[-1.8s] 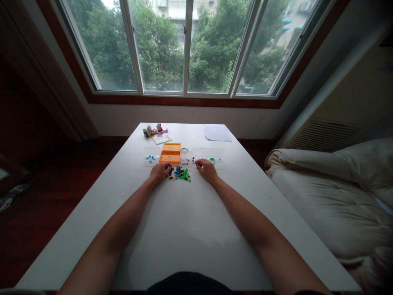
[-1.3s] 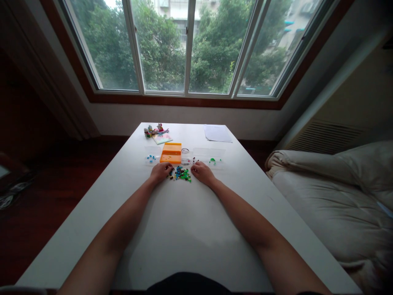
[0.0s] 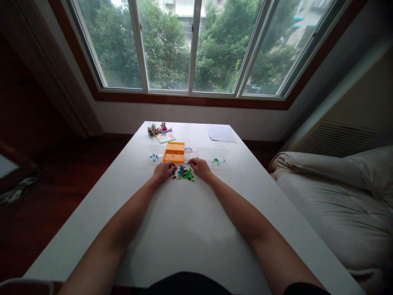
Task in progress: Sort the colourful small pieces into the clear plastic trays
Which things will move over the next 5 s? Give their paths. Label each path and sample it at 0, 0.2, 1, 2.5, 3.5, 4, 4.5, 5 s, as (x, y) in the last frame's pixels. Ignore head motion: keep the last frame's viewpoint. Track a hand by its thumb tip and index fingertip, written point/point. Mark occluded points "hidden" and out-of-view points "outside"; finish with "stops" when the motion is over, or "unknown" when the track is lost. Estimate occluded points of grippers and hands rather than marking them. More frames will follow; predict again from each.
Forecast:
left hand: (174, 167)/(175, 168) (174, 168)/(175, 169) (175, 167)/(175, 168) (175, 167)/(175, 168) (176, 166)/(177, 166) (184, 167)/(185, 166) stops

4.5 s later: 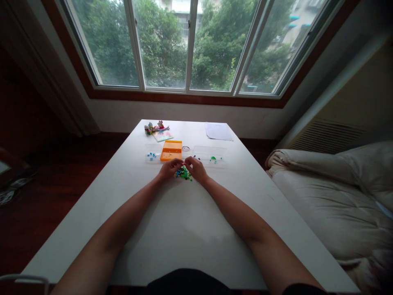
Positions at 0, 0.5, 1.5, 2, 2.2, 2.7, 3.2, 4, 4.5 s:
small blue piece: hidden hidden hidden hidden hidden (174, 157) (172, 157) (157, 155) (151, 154)
left hand: (182, 165)/(183, 163) (179, 164)/(181, 161) (177, 167)/(181, 164) (177, 168)/(182, 165) (177, 168)/(182, 165) (171, 160)/(175, 157) (172, 158)/(171, 157) (160, 155)/(160, 154) (154, 155)/(154, 151)

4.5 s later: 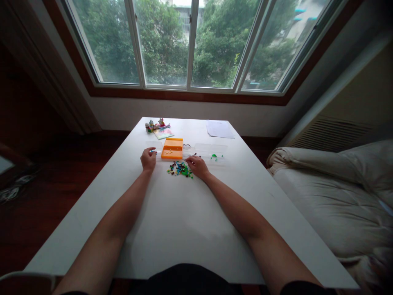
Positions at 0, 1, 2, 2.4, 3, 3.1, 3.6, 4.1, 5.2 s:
small dark piece: hidden hidden hidden (182, 163) (185, 161) (190, 157) (195, 156) stops
left hand: (155, 152)/(155, 149) (174, 163)/(174, 163) (175, 162)/(176, 162) (181, 164)/(181, 164) (180, 162)/(180, 163) (178, 162)/(179, 162) (174, 162)/(175, 163) (174, 162)/(178, 161) (173, 163)/(175, 163)
right hand: (188, 162)/(186, 162) (188, 162)/(186, 163) (188, 163)/(186, 163) (185, 166)/(184, 164) (187, 162)/(187, 162) (192, 158)/(192, 158) (197, 157)/(195, 156) (189, 166)/(184, 164) (190, 164)/(189, 165)

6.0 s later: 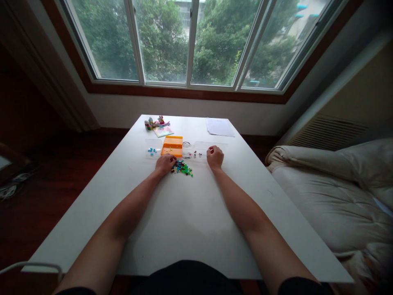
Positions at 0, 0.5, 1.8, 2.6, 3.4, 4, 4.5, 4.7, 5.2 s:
small green piece: hidden hidden (184, 161) (214, 147) hidden hidden hidden hidden hidden
small green piece: hidden hidden hidden hidden (187, 162) (189, 157) (212, 148) (220, 150) (221, 153)
right hand: (210, 150)/(209, 150) (198, 155)/(196, 155) (184, 162)/(185, 163) (216, 148)/(215, 149) (189, 164)/(188, 164) (190, 158)/(191, 159) (214, 149)/(213, 147) (219, 148)/(219, 147) (195, 159)/(192, 158)

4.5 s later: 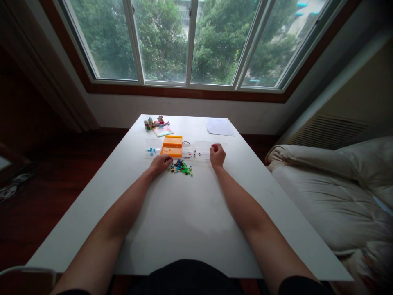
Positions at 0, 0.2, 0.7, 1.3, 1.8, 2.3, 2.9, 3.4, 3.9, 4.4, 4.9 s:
small green piece: (212, 147) (220, 149) (221, 153) stops
small blue piece: hidden hidden hidden hidden (181, 158) (182, 158) (164, 151) (150, 150) hidden hidden hidden
left hand: (171, 161)/(173, 162) (172, 161)/(172, 162) (172, 161)/(173, 162) (172, 161)/(173, 162) (180, 161)/(181, 160) (183, 162)/(183, 161) (164, 152)/(165, 151) (150, 150)/(149, 150) (167, 156)/(168, 156) (169, 159)/(170, 159) (169, 159)/(170, 159)
right hand: (214, 148)/(213, 147) (219, 148)/(219, 147) (195, 159)/(192, 158) (192, 164)/(191, 165) (186, 159)/(187, 158) (184, 161)/(184, 158) (191, 159)/(188, 158) (191, 160)/(188, 159) (190, 161)/(187, 161) (186, 165)/(185, 163) (188, 162)/(188, 161)

